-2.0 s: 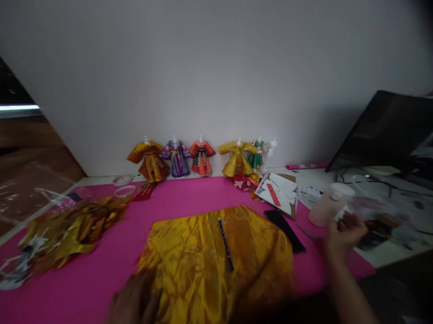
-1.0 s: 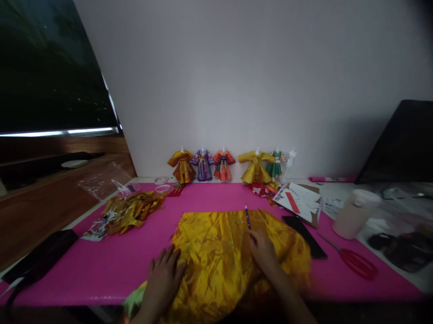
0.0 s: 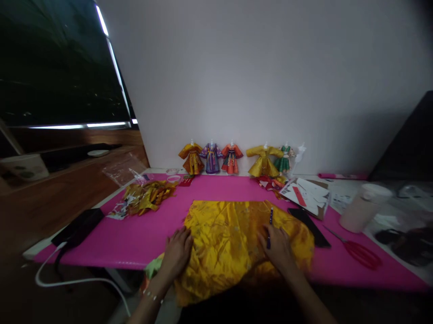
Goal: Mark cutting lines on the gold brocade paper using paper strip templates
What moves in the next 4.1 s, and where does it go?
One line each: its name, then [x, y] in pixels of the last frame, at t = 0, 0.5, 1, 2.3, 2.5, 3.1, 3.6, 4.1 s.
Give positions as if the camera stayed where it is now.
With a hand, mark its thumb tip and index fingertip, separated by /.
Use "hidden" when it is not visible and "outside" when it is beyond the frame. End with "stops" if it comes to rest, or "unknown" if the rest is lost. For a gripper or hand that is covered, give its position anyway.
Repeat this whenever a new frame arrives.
dark patterned pencil: [270, 229] [268, 233] [260, 222] [252, 205] [250, 205] [258, 214] [252, 205] [252, 210]
gold brocade sheet: [237, 243] [237, 245] [234, 240] [225, 222] [229, 216] [229, 211] stops
left hand: [192, 239]/[190, 231] [183, 225]/[185, 224] [207, 216]/[206, 206] [208, 201]/[206, 192] [213, 199]/[212, 193] [231, 226]/[233, 214] [220, 214]/[222, 207] [220, 216]/[222, 208]
right hand: [260, 234]/[262, 228] [259, 237]/[259, 231] [250, 227]/[253, 224] [245, 212]/[246, 206] [244, 210]/[245, 205] [258, 223]/[253, 221] [251, 214]/[248, 209] [257, 215]/[250, 205]

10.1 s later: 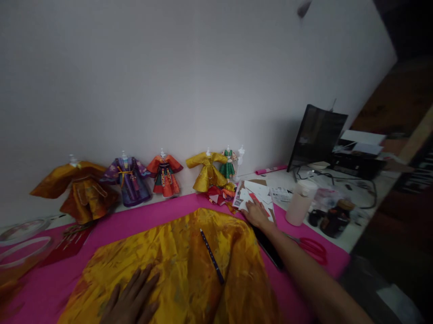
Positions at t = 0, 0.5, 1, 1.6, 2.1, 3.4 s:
red paper strip: [253, 198] [253, 198] [253, 198] [256, 201] [258, 203] [212, 226]
right hand: [242, 209]/[244, 205] [245, 212]/[245, 213] [244, 210]/[245, 214] [260, 209]/[261, 204] [264, 213]/[265, 207] [223, 241]/[223, 228]

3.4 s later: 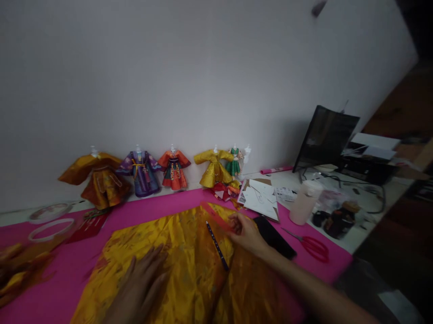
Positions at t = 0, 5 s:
right hand: [227, 232]/[228, 220] [250, 203]/[255, 202]

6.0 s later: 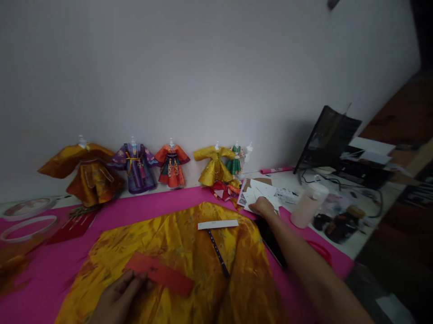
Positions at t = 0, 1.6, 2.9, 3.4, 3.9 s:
left hand: [145, 274]/[144, 277] [149, 275]/[144, 286] [152, 272]/[147, 288] [150, 273]/[146, 287] [150, 273]/[144, 284]
right hand: [252, 204]/[256, 202] [269, 204]/[273, 202] [269, 203]/[273, 202] [268, 200]/[273, 200] [268, 199]/[272, 196]

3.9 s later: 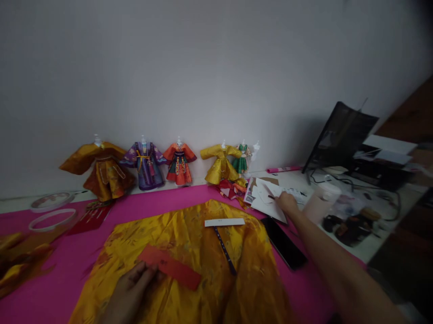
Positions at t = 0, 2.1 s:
red paper strip: [170, 267] [173, 259]
stack of white paper templates: [269, 198] [283, 210]
left hand: [160, 265]/[155, 276] [163, 253]/[165, 251]
right hand: [274, 198]/[279, 195] outside

